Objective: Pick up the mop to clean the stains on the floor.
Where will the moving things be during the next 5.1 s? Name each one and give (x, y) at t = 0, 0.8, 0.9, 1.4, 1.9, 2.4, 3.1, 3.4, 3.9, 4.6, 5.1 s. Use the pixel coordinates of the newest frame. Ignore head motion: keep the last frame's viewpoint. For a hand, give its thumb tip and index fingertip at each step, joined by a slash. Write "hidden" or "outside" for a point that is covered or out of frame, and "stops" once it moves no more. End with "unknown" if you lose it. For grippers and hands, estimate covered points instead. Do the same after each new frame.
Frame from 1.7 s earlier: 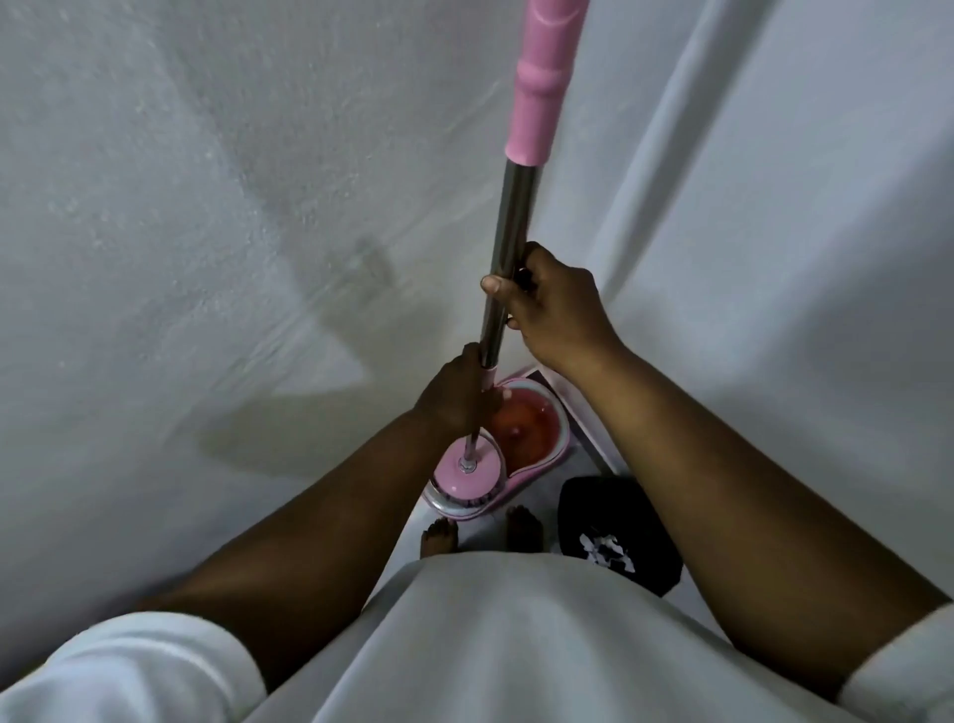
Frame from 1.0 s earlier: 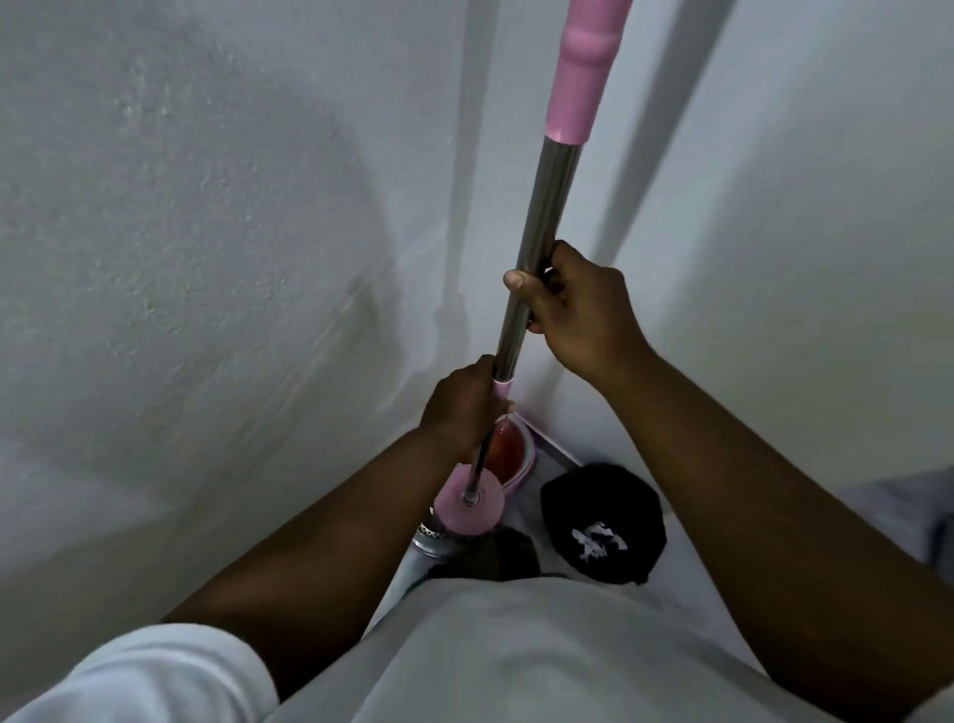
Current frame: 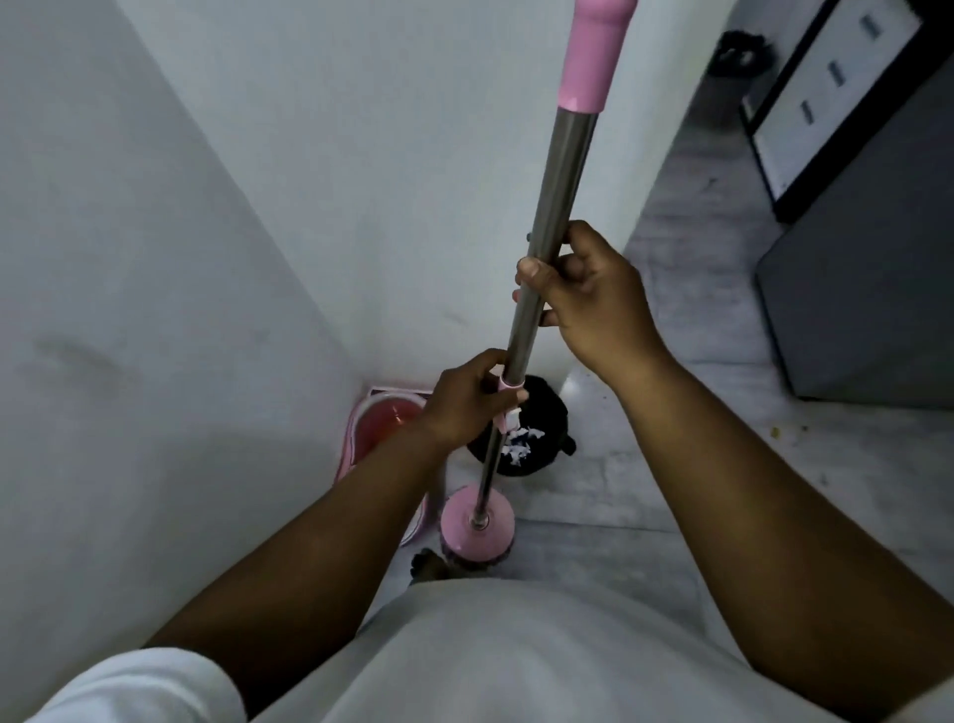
pink spin mop with metal pole: (526, 321) outside outside outside outside outside outside outside outside outside outside
left hand: (536, 396)/(529, 371) outside outside outside outside outside outside outside outside outside outside
right hand: (537, 263)/(542, 254) outside outside outside outside outside outside outside outside outside outside

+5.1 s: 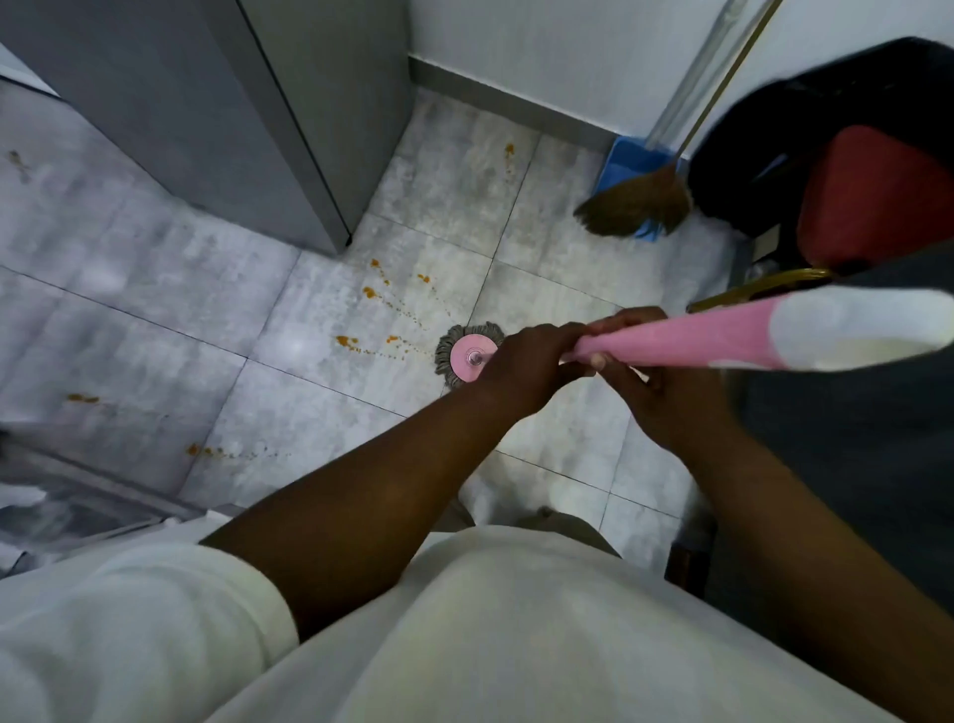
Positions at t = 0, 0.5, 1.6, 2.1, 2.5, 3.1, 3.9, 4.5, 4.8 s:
pink spin mop with metal pole: (563, 358) (585, 410) (594, 490) (631, 472) (641, 458) (566, 304) (614, 286) (585, 202) (538, 122)
left hand: (592, 365)/(590, 332) (599, 416)/(595, 384) (602, 515)/(604, 486) (649, 495)/(647, 461) (638, 440)/(619, 449) (569, 303)/(573, 306) (610, 288)/(617, 289) (578, 203)/(586, 209) (533, 135)/(540, 133)
right hand: (594, 356)/(598, 327) (624, 429)/(616, 402) (637, 542)/(621, 542) (695, 497)/(665, 529) (713, 511)/(695, 517) (608, 312)/(596, 329) (659, 295)/(651, 309) (617, 193)/(614, 209) (563, 116)/(564, 128)

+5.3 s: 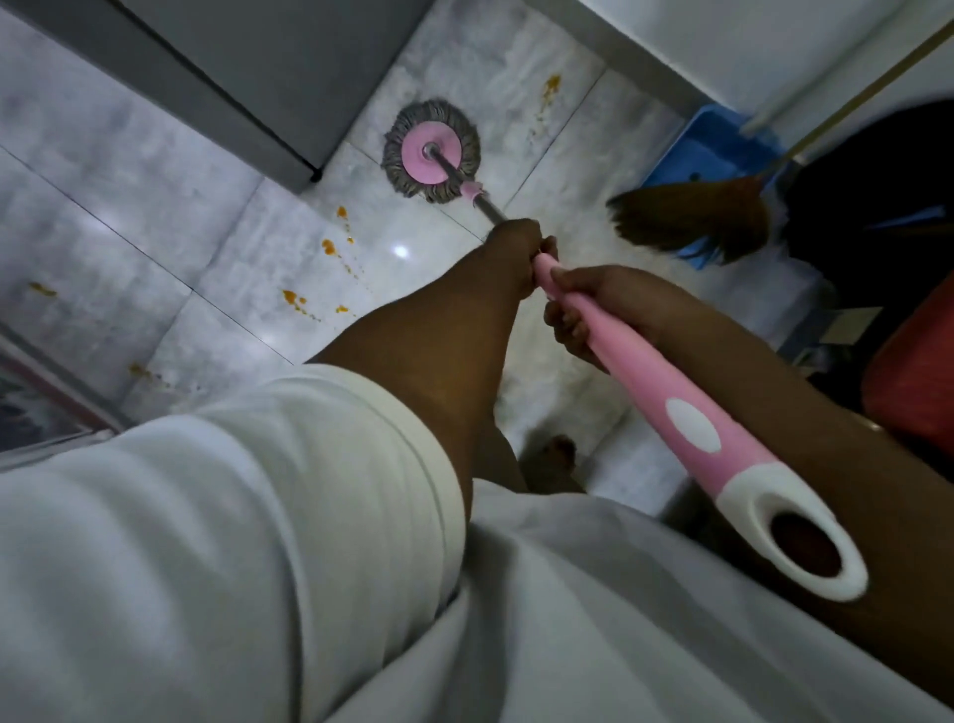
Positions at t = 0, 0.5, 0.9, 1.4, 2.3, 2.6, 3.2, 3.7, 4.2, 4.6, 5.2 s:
pink spin mop with metal pole: (525, 246) (597, 284) (541, 92) (558, 140) (586, 155) (548, 69) (655, 248) (649, 155) (575, 37) (596, 95) (661, 244)
left hand: (545, 237)/(553, 249) (606, 270)/(616, 280) (545, 93)/(561, 111) (568, 134)/(566, 143) (580, 130)/(581, 143) (541, 47)/(545, 62) (648, 214)/(649, 233) (646, 133)/(642, 149) (571, 18)/(570, 30) (595, 75)/(594, 89) (656, 207)/(654, 224)
right hand: (549, 288)/(543, 311) (633, 327)/(617, 352) (564, 99)/(560, 130) (604, 159)/(583, 201) (620, 158)/(600, 172) (580, 51)/(556, 74) (697, 263)/(681, 278) (684, 143)/(668, 170) (584, 23)/(594, 32) (616, 95)/(626, 108) (681, 265)/(685, 279)

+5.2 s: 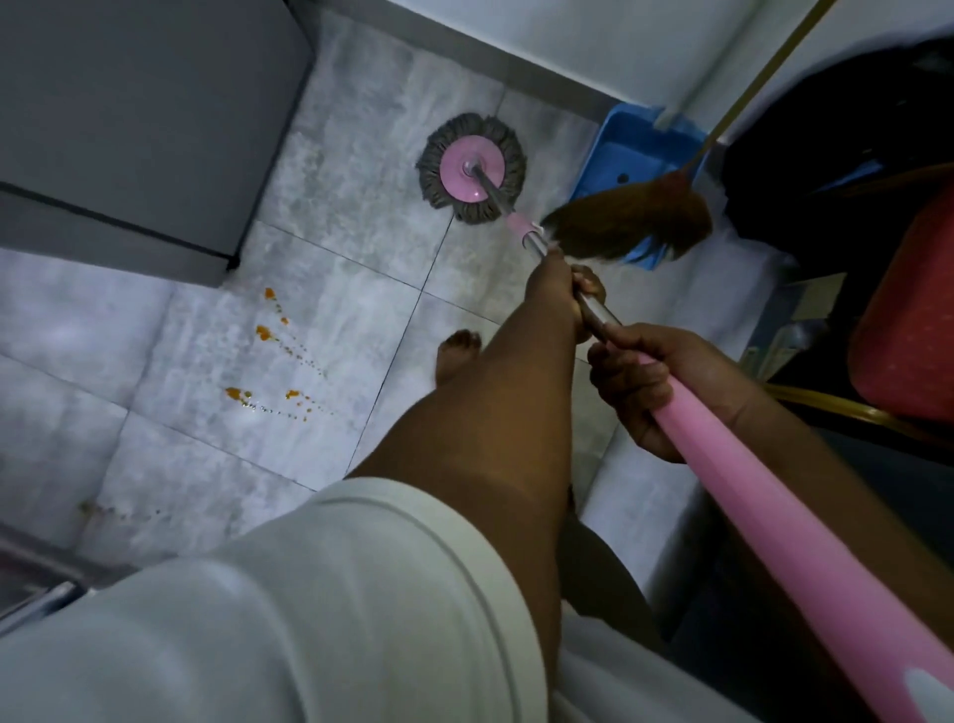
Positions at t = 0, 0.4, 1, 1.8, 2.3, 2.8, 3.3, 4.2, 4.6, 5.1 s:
pink spin mop with metal pole: (581, 298) (451, 250) (388, 208) (488, 450) (295, 345) (372, 464) (414, 650) (174, 508) (319, 601) outside
left hand: (573, 245)/(574, 268) (442, 202)/(446, 224) (390, 182)/(394, 200) (463, 371)/(471, 404) (306, 292)/(302, 315) (380, 395)/(382, 426) (413, 541)/(420, 580) (194, 436)/(192, 463) (328, 507)/(333, 542) (399, 638)/(410, 675)
right hand: (602, 335)/(610, 352) (447, 267)/(460, 278) (393, 231)/(407, 236) (493, 506)/(510, 524) (277, 383)/(290, 389) (370, 542)/(386, 553) outside (139, 575)/(154, 582) (306, 703)/(320, 713) outside

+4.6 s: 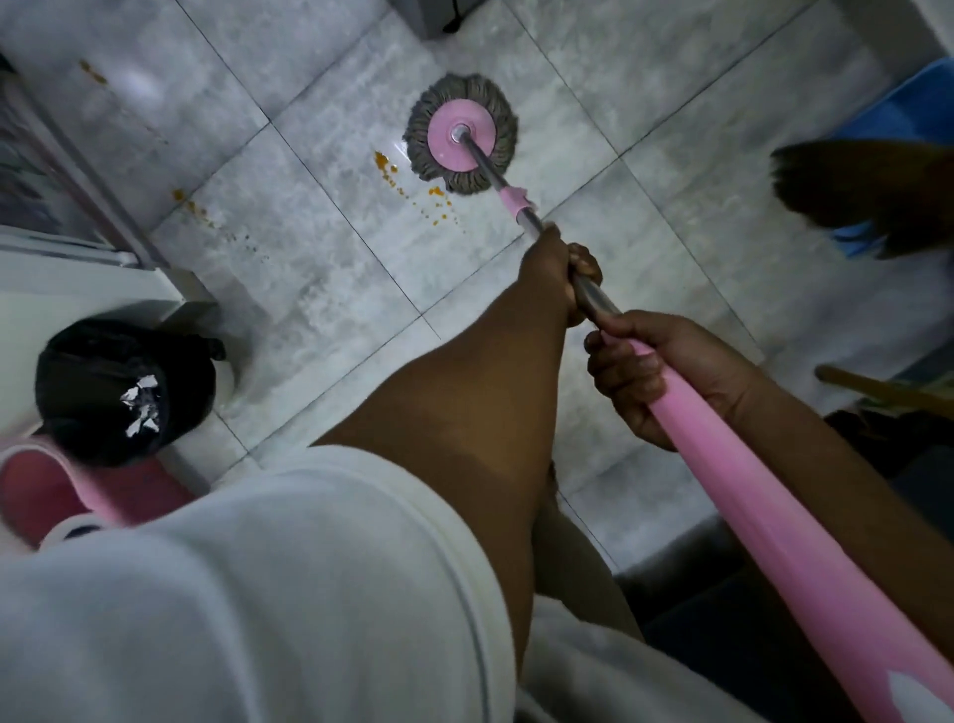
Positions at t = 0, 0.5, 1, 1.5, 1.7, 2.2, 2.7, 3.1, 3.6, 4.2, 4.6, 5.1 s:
pink spin mop with metal pole: (578, 282) (604, 482) (415, 282) (294, 162) (328, 235) (453, 487) (321, 265) (162, 26) (236, 65) outside outside outside
left hand: (571, 229)/(575, 258) (584, 389)/(597, 421) (412, 225)/(417, 248) (312, 129)/(307, 148) (345, 190)/(342, 213) (467, 393)/(465, 429) (363, 218)/(357, 244) (211, 18)/(198, 27) (294, 60)/(283, 72) outside outside outside
right hand: (598, 334)/(611, 350) (623, 566)/(641, 595) (397, 314)/(407, 328) (265, 178)/(283, 191) (301, 267)/(320, 281) (431, 570)/(450, 591) (261, 302)/(285, 323) (96, 16)/(115, 26) (182, 49)/(199, 64) outside outside outside

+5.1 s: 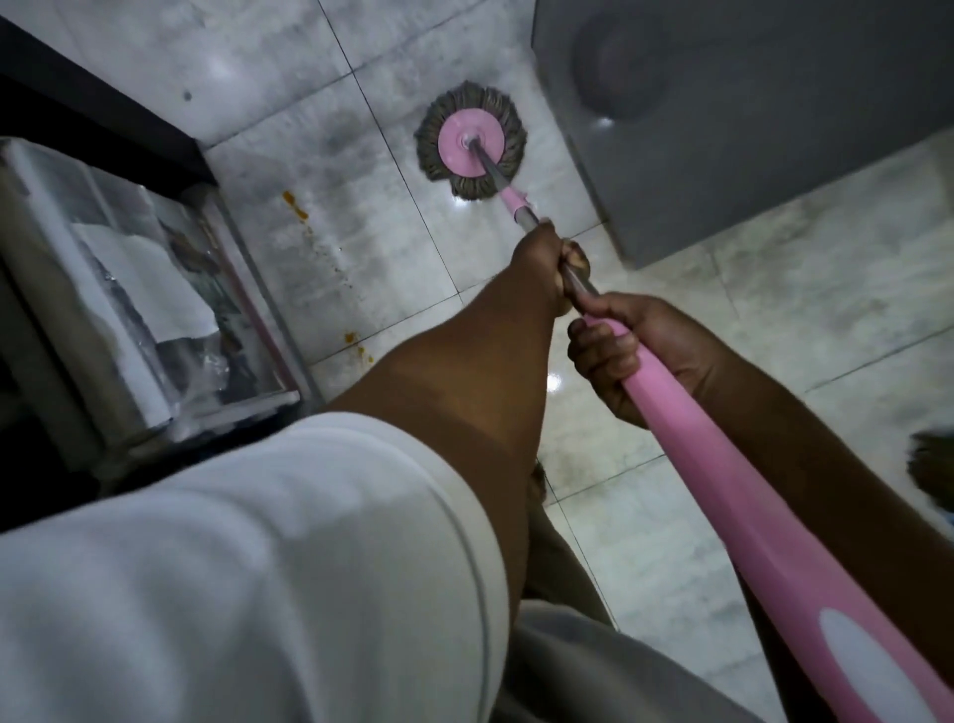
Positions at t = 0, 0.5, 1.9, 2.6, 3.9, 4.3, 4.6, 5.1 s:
pink spin mop with metal pole: (563, 270) (581, 410) (504, 79) outside outside outside outside outside
left hand: (560, 222)/(562, 245) (574, 331)/(574, 364) (512, 77)/(510, 87) outside outside outside outside outside
right hand: (572, 303)/(595, 327) (588, 484)/(613, 488) (505, 59)/(518, 77) outside outside outside outside outside

